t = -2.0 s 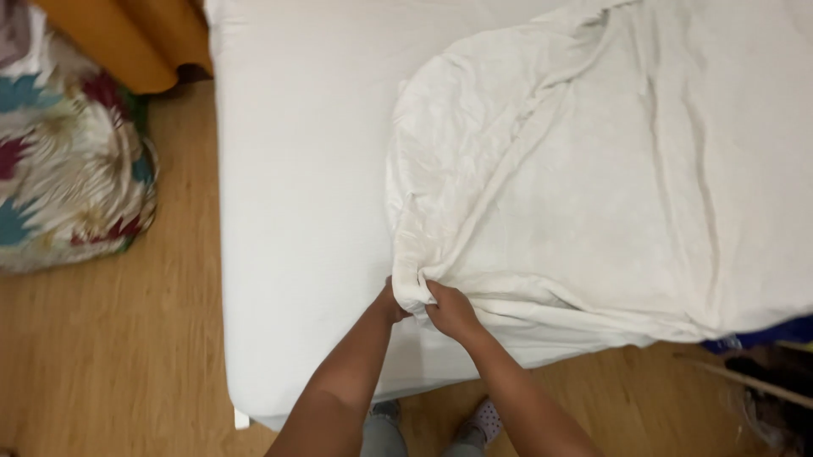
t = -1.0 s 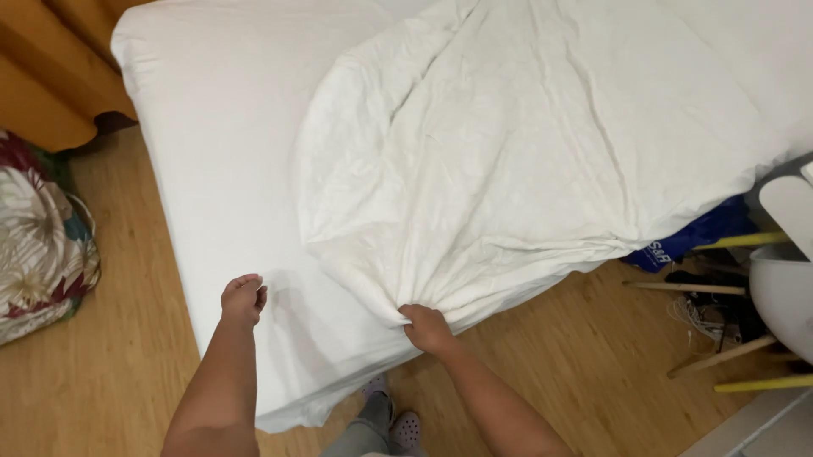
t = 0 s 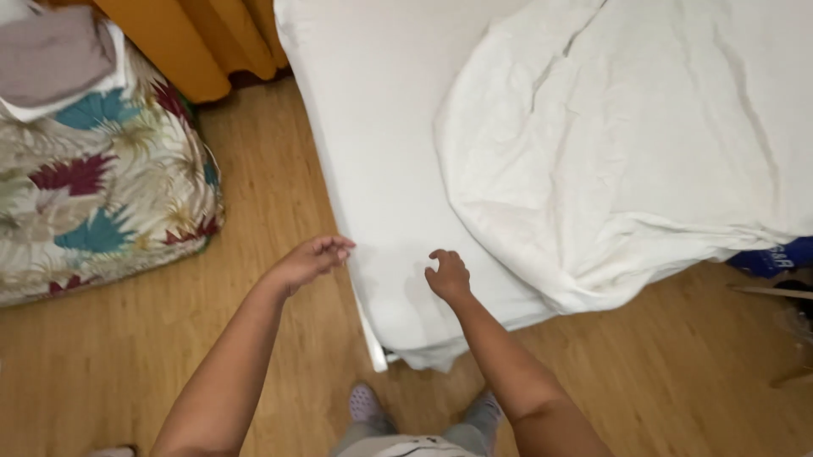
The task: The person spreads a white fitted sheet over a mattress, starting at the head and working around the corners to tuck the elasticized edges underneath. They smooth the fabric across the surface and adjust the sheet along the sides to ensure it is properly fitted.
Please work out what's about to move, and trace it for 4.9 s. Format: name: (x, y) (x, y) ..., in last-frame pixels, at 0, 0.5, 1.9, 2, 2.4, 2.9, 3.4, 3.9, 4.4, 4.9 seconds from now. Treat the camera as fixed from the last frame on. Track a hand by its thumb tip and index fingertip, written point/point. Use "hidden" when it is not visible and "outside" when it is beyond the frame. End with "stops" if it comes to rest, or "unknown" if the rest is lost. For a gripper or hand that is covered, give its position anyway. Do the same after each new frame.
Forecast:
white textured fitted sheet: (642, 140) (642, 140) (642, 140) (642, 140) (642, 140) (642, 140) (593, 136) (546, 94) (539, 88) (551, 112)
left hand: (343, 254)/(350, 250) (291, 233)/(307, 229) outside outside outside outside outside (387, 9)/(396, 13) (390, 9)/(395, 16) (371, 25)/(378, 31)
right hand: (428, 271)/(434, 258) (414, 218)/(431, 203) (393, 20)/(410, 24) (389, 21)/(404, 25) (383, 25)/(395, 34) (415, 30)/(430, 40) (431, 57)/(451, 72) (360, 24)/(363, 29) (369, 22)/(372, 25) (392, 9)/(404, 21)

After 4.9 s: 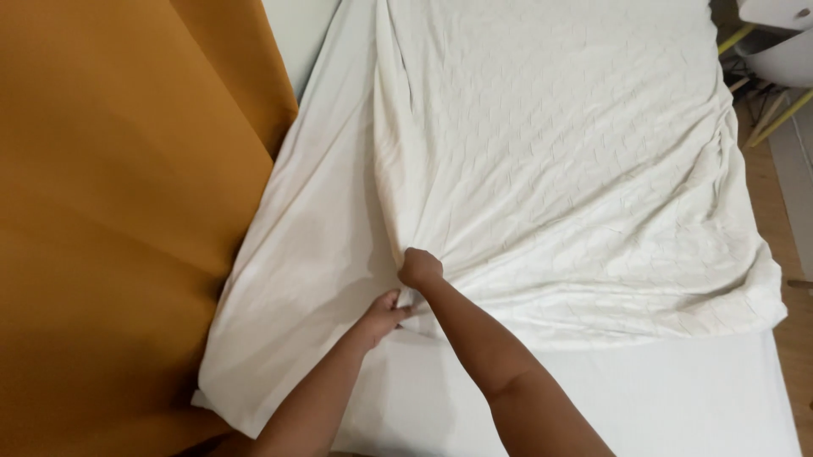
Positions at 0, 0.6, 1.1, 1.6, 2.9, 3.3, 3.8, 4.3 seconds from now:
white textured fitted sheet: (559, 152) (563, 156) (546, 149) (544, 153) (514, 159) (523, 173) (528, 169) (535, 164)
left hand: (412, 305)/(411, 297) (418, 233)/(424, 234) (364, 243)/(362, 240) (362, 244)/(371, 242) (319, 269)/(329, 271) (341, 254)/(361, 251) (351, 256)/(360, 252) (288, 320)/(296, 320)
right hand: (399, 271)/(409, 260) (446, 282)/(439, 277) (384, 274)/(385, 240) (388, 253)/(387, 252) (336, 308)/(330, 266) (359, 279)/(359, 269) (361, 288)/(370, 284) (342, 363)/(339, 325)

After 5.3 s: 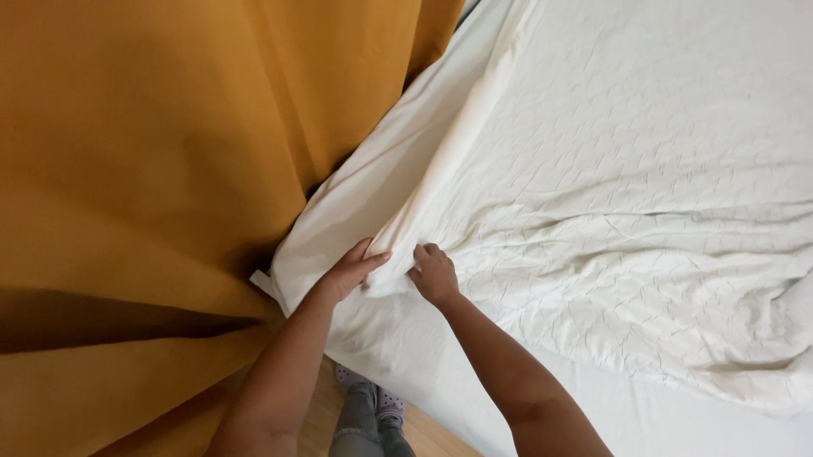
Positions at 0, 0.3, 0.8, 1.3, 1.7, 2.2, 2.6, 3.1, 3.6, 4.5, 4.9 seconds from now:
white textured fitted sheet: (629, 190) (614, 190) (608, 191) (607, 191) (607, 196) (616, 190) (550, 200) (489, 191) (470, 184) (454, 175) (460, 176)
left hand: (387, 253)/(386, 244) (322, 250)/(324, 252) (328, 262)/(339, 259) (338, 266)/(348, 261) (336, 241)/(362, 242) (357, 229)/(364, 224) (261, 257)/(264, 252) (250, 262)/(255, 262) (265, 288)/(264, 272) (279, 278)/(273, 266) (284, 278)/(266, 255)
right hand: (409, 272)/(415, 250) (416, 247)/(418, 239) (408, 255)/(412, 248) (389, 251)/(383, 224) (379, 252)/(378, 241) (389, 261)/(387, 245) (355, 239)/(336, 225) (319, 223)/(303, 196) (290, 208)/(291, 186) (249, 230)/(255, 228) (248, 233)/(243, 231)

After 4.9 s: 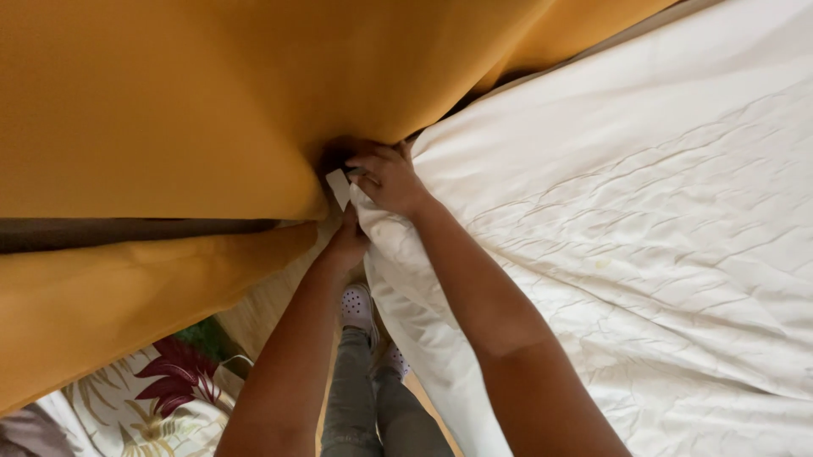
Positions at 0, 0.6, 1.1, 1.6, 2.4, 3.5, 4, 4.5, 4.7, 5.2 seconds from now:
white textured fitted sheet: (648, 235) (668, 243) (678, 240) (685, 236) (664, 228) (671, 229) (674, 229) (701, 235) (725, 229) (808, 212)
left hand: (373, 235)/(362, 200) (385, 232)/(364, 217) (372, 203)/(359, 198) (368, 161)/(352, 144) (362, 134)/(356, 130) (356, 178)/(352, 181) (384, 198)/(378, 168) (364, 165)/(361, 164) (378, 138)/(378, 130) (604, 81)/(622, 58)
right hand: (365, 182)/(359, 175) (414, 260)/(427, 218) (405, 274)/(401, 265) (393, 287)/(381, 262) (426, 198)/(432, 160) (467, 173)/(472, 150) (479, 129)/(479, 126) (539, 144)/(546, 127) (600, 157)/(631, 138) (639, 142)/(680, 129)

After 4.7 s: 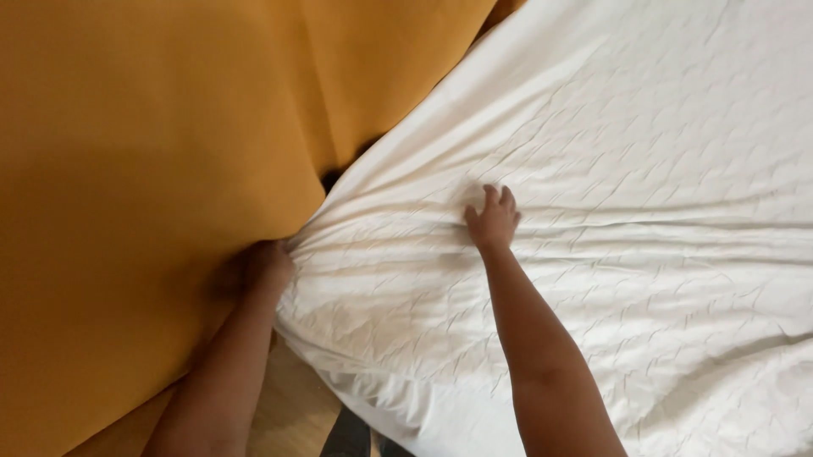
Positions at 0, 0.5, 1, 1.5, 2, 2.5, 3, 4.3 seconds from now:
white textured fitted sheet: (597, 228) (623, 205) (648, 199) (645, 191) (629, 176) (643, 160) (636, 174) (593, 190)
left hand: (289, 249)/(289, 242) (436, 155)/(443, 136) (450, 124)/(451, 92) (410, 111)/(415, 106) (377, 97)/(375, 93) (436, 111)/(451, 73) (375, 162)/(375, 153) (308, 240)/(310, 237)
right hand: (468, 207)/(486, 186) (489, 188)/(518, 167) (493, 194)/(526, 174) (491, 177)/(502, 165) (462, 144)/(462, 132) (468, 157)/(487, 123) (468, 165)/(480, 139) (413, 245)/(419, 217)

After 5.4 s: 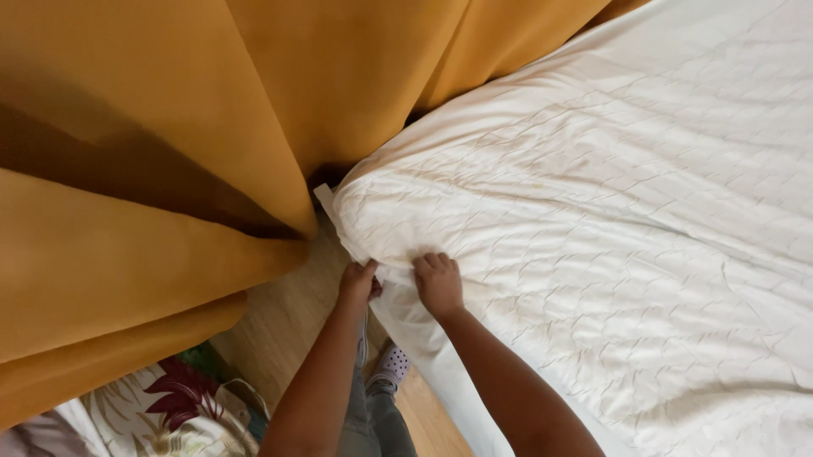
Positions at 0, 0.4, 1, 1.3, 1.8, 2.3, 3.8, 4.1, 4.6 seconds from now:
white textured fitted sheet: (622, 222) (626, 220) (631, 219) (653, 215) (676, 188) (691, 174) (755, 149) (746, 176) (771, 173)
left hand: (373, 261)/(369, 269) (340, 262)/(344, 259) (302, 243)/(299, 238) (335, 189)/(335, 184) (495, 176)/(514, 142) (547, 169)/(556, 90) (575, 28)/(580, 19) (570, 25)/(569, 23) (644, 60)/(658, 52)
right hand: (415, 276)/(415, 266) (376, 296)/(374, 287) (425, 279)/(426, 269) (445, 249)/(448, 251) (546, 159)/(577, 139) (568, 134)/(600, 110) (618, 126)/(634, 109) (599, 118)/(607, 105) (586, 142)/(614, 116)

